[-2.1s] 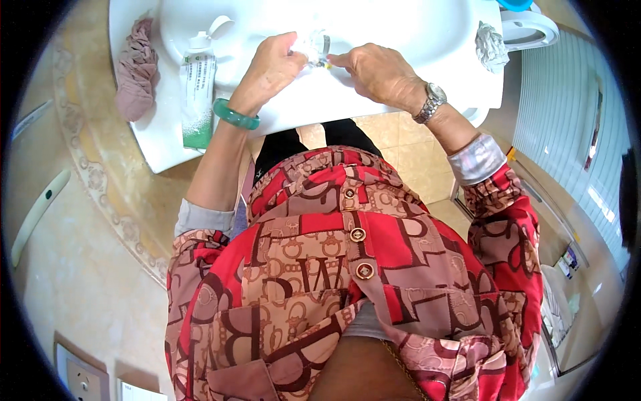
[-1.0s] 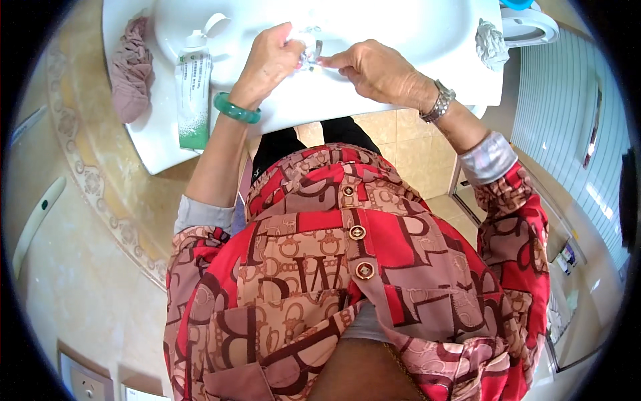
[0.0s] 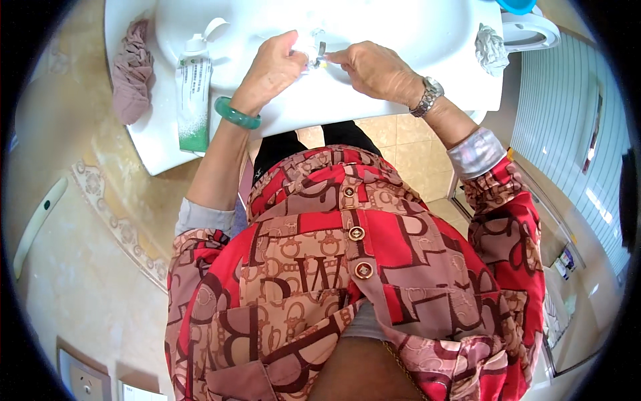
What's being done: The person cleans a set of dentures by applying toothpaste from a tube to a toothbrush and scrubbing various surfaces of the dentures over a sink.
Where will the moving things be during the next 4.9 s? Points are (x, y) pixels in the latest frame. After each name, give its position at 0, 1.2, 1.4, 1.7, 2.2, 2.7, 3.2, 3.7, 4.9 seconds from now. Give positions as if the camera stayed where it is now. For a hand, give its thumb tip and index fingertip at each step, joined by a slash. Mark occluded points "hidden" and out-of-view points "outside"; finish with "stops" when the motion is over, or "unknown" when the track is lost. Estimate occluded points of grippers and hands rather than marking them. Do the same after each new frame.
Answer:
silver bangle: (314, 49) (307, 52) (310, 51) (307, 50) (308, 50) (308, 53) (304, 38) (306, 43) (317, 49)
toothbrush with yellow and white bristles: (333, 61) (328, 66) (328, 65) (324, 68) (353, 60) (342, 30) (338, 38) (338, 34) (341, 63)
left hand: (304, 52)/(298, 58) (301, 46)/(295, 54) (304, 48)/(299, 55) (301, 53)/(298, 57) (300, 51)/(299, 53) (300, 38)/(310, 41) (293, 35)/(298, 28) (298, 32)/(300, 33) (303, 37)/(309, 31)
right hand: (351, 69)/(329, 58) (350, 73)/(321, 61) (349, 70)/(321, 55) (344, 75)/(324, 68) (368, 68)/(347, 61) (334, 48)/(334, 32) (328, 45)/(331, 58) (342, 45)/(341, 48) (354, 67)/(344, 64)

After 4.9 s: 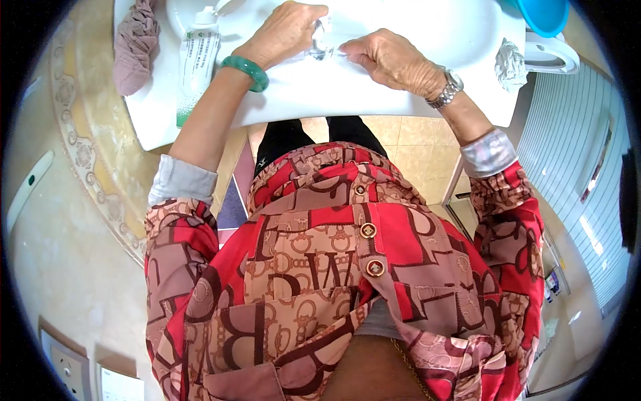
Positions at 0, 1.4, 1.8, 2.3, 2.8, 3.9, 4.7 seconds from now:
silver bangle: (320, 38) (322, 38) (330, 40) (333, 37) (333, 37) (323, 37) (330, 35)
left hand: (308, 24)/(314, 19) (323, 33)/(319, 40) (337, 36)/(325, 45) (331, 33)/(337, 33) (337, 32)/(334, 34) (321, 28)/(329, 31) (328, 29)/(333, 32)
right hand: (355, 59)/(345, 55) (356, 59)/(335, 50) (360, 59)/(341, 52) (363, 65)/(343, 54) (373, 66)/(350, 53) (361, 60)/(341, 52) (369, 56)/(348, 45)

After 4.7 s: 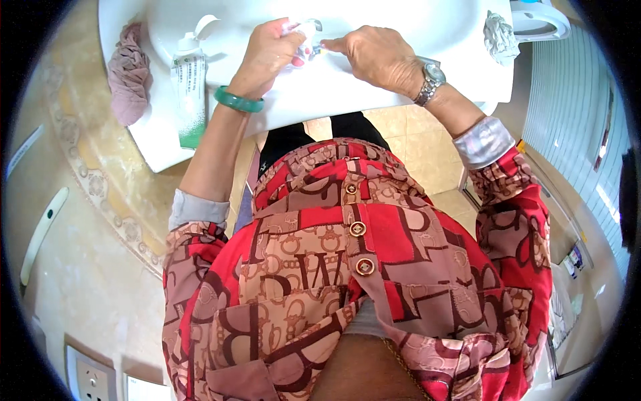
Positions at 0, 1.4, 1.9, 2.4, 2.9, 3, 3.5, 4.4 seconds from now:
silver bangle: (309, 39) (303, 37) (303, 38) (304, 39) (296, 32) (303, 18) (333, 3) (283, 0)
toothbrush with yellow and white bristles: (327, 48) (319, 17) (313, 17) (314, 22) (325, 11) (327, 5) (369, 6) (285, 8)
left hand: (305, 34)/(312, 35) (304, 46)/(313, 48) (302, 47)/(310, 48) (306, 49)/(312, 48) (279, 20)/(299, 22) (279, 9)/(299, 20) outside outside
right hand: (353, 53)/(330, 46) (347, 39)/(321, 17) (343, 37)/(316, 17) (345, 40)/(320, 21) (337, 22)/(322, 17) (343, 16)/(327, 18) (359, 21)/(350, 32) (326, 41)/outside

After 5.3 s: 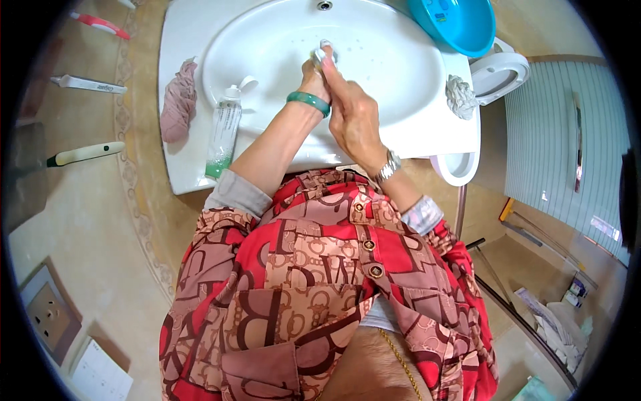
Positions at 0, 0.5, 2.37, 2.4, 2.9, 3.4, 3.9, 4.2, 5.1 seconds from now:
toothbrush with yellow and white bristles: (324, 59) (327, 75) (330, 62) (330, 68) (328, 59) (334, 53) (333, 62) stops
right hand: (340, 104)/(328, 67) (340, 111)/(332, 74) (349, 101)/(335, 63) (348, 105)/(336, 67) (349, 100)/(335, 61) (351, 100)/(340, 60) stops

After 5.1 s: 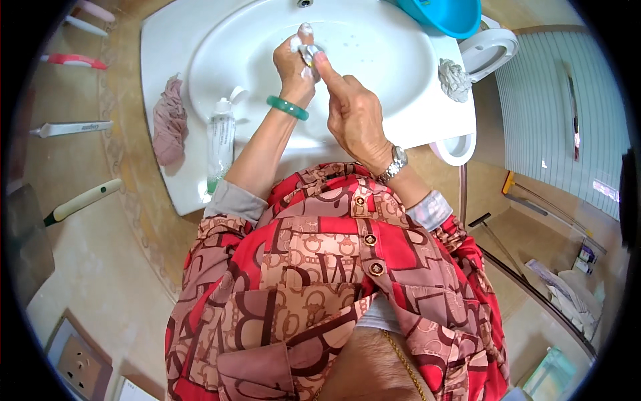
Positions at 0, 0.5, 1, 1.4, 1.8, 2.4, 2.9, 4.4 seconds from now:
silver bangle: (306, 55) (305, 54) (278, 53) (248, 72) (275, 68) (285, 57) (285, 45) (281, 59)
toothbrush with yellow and white bristles: (316, 58) (317, 64) (348, 59) (363, 48) (288, 62) (295, 64) (292, 56) (313, 57)
left hand: (307, 26)/(309, 53) (310, 28)/(311, 52) (282, 22)/(278, 45) (247, 39)/(246, 61) (272, 39)/(275, 56) (286, 27)/(288, 52) (289, 17)/(288, 44) (281, 23)/(286, 43)
right hand: (341, 101)/(322, 61) (340, 102)/(322, 63) (350, 77)/(344, 51) (358, 67)/(357, 57) (318, 84)/(295, 56) (328, 95)/(301, 63) (327, 91)/(299, 60) (308, 78)/(304, 68)

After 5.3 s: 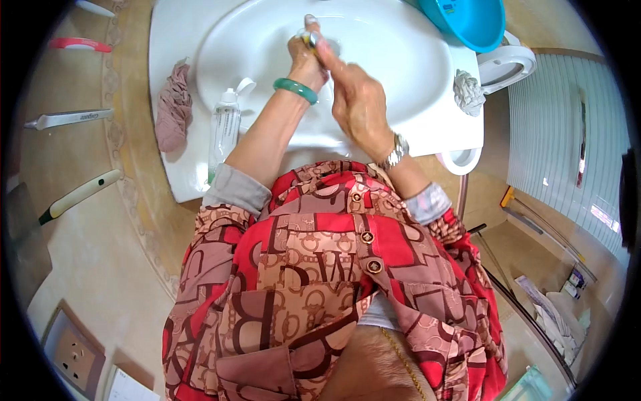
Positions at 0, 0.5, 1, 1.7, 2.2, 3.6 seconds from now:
silver bangle: (309, 46) (310, 43) (320, 51) (313, 45) (316, 51) (332, 53)
toothbrush with yellow and white bristles: (316, 42) (325, 59) (324, 46) (327, 66) (332, 57) (335, 48)
left hand: (312, 14)/(317, 35) (313, 14)/(317, 38) (321, 21)/(323, 46) (318, 15)/(320, 40) (318, 19)/(323, 44) (343, 24)/(335, 52)
right hand: (343, 83)/(323, 46) (347, 96)/(331, 61) (349, 91)/(331, 53) (350, 100)/(332, 65) (352, 92)/(338, 56) (359, 93)/(341, 54)

